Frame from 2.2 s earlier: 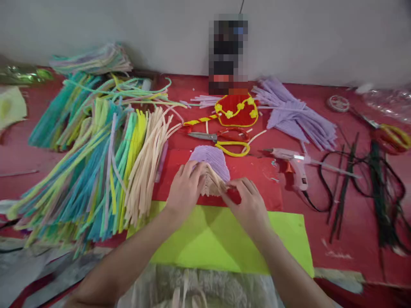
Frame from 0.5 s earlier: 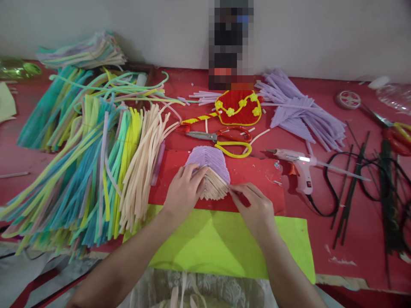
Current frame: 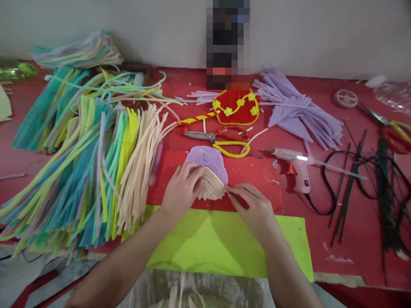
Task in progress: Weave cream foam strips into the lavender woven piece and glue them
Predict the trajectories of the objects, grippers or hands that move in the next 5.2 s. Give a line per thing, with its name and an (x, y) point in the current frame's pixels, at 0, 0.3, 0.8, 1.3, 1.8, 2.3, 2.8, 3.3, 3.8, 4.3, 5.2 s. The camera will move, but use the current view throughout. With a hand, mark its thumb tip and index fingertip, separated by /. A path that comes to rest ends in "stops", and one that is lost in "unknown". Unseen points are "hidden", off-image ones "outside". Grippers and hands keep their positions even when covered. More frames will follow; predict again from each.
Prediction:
left hand: (198, 178)/(205, 168) (198, 178)/(205, 169) (199, 178)/(205, 169) (199, 178)/(205, 170) (199, 178)/(206, 169) (198, 179)/(204, 168) (198, 179)/(204, 168) (199, 185)/(208, 173) (195, 193)/(208, 177) stops
right hand: (232, 194)/(225, 191) (231, 196)/(221, 190) (231, 197)/(222, 189) (215, 196)/(211, 184) (214, 196)/(209, 185) (213, 196)/(210, 185) (213, 197)/(209, 186) (213, 200)/(209, 188) (216, 204)/(209, 189) stops

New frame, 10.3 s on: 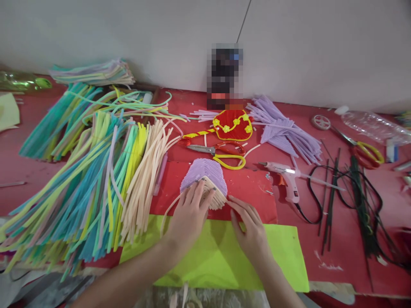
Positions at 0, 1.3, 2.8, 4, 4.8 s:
right hand: (235, 214)/(227, 203) (223, 174)/(226, 163) (225, 174)/(225, 168) (226, 171)/(225, 167) (250, 169)/(248, 167)

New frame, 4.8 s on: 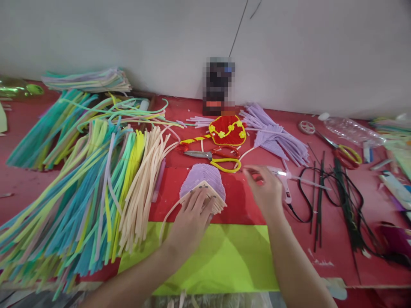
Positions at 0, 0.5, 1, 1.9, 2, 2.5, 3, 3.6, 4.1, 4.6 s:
pink hot glue gun: (280, 176) (280, 176) (284, 174) (275, 172) (272, 173) (268, 174) (259, 175) (250, 173) stops
left hand: (208, 212)/(214, 200) (208, 212)/(215, 200) (209, 212)/(218, 201) (198, 175)/(202, 162) (200, 171)/(204, 160) (204, 167)/(208, 162) (210, 169)/(211, 169) (210, 177)/(211, 174) (207, 178)/(210, 174) (205, 178)/(210, 175)
right hand: (247, 172)/(244, 171) (280, 181)/(283, 184) (284, 176)/(287, 183) (277, 179)/(279, 178) (274, 179)/(276, 178) (270, 179)/(272, 179) (255, 180)/(264, 179) (240, 184)/(255, 177) stops

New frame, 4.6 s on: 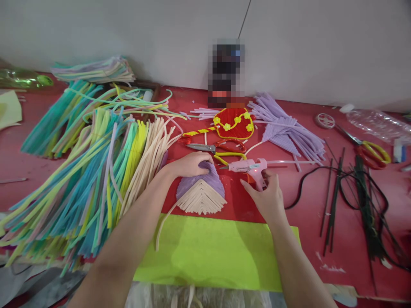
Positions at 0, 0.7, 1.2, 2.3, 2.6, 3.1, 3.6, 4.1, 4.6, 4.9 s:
pink hot glue gun: (252, 169) (253, 168) (253, 168) (254, 178) (251, 177) (253, 177) (251, 176) (248, 176) stops
left hand: (207, 172)/(212, 169) (208, 170)/(214, 166) (208, 170)/(219, 164) (213, 172)/(221, 169) (210, 170)/(213, 170) (211, 172)/(217, 174) (212, 172)/(215, 175) stops
right hand: (242, 181)/(260, 173) (244, 181)/(260, 173) (245, 180)/(261, 173) (245, 187)/(260, 182) (246, 188)/(259, 182) (246, 188)/(261, 182) (247, 187)/(259, 181) (245, 187)/(254, 181) (247, 189)/(253, 182) (248, 190)/(253, 184)

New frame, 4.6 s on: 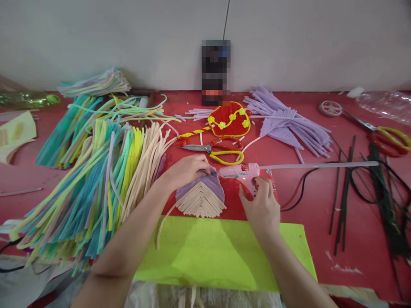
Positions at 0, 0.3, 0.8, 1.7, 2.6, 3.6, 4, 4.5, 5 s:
pink hot glue gun: (244, 175) (245, 175) (247, 175) (252, 177) (265, 175) (272, 173) (268, 173) stops
left hand: (208, 173)/(210, 176) (208, 173)/(210, 176) (207, 173)/(210, 176) (207, 173)/(210, 176) (209, 172)/(215, 170) (206, 177)/(210, 166) (210, 198)/(211, 178) (208, 196)/(211, 178) (208, 193)/(211, 178)
right hand: (244, 187)/(250, 180) (246, 188)/(251, 182) (246, 188)/(251, 182) (251, 191)/(258, 185) (258, 189)/(272, 183) (261, 185)/(278, 180) (260, 185)/(276, 181) stops

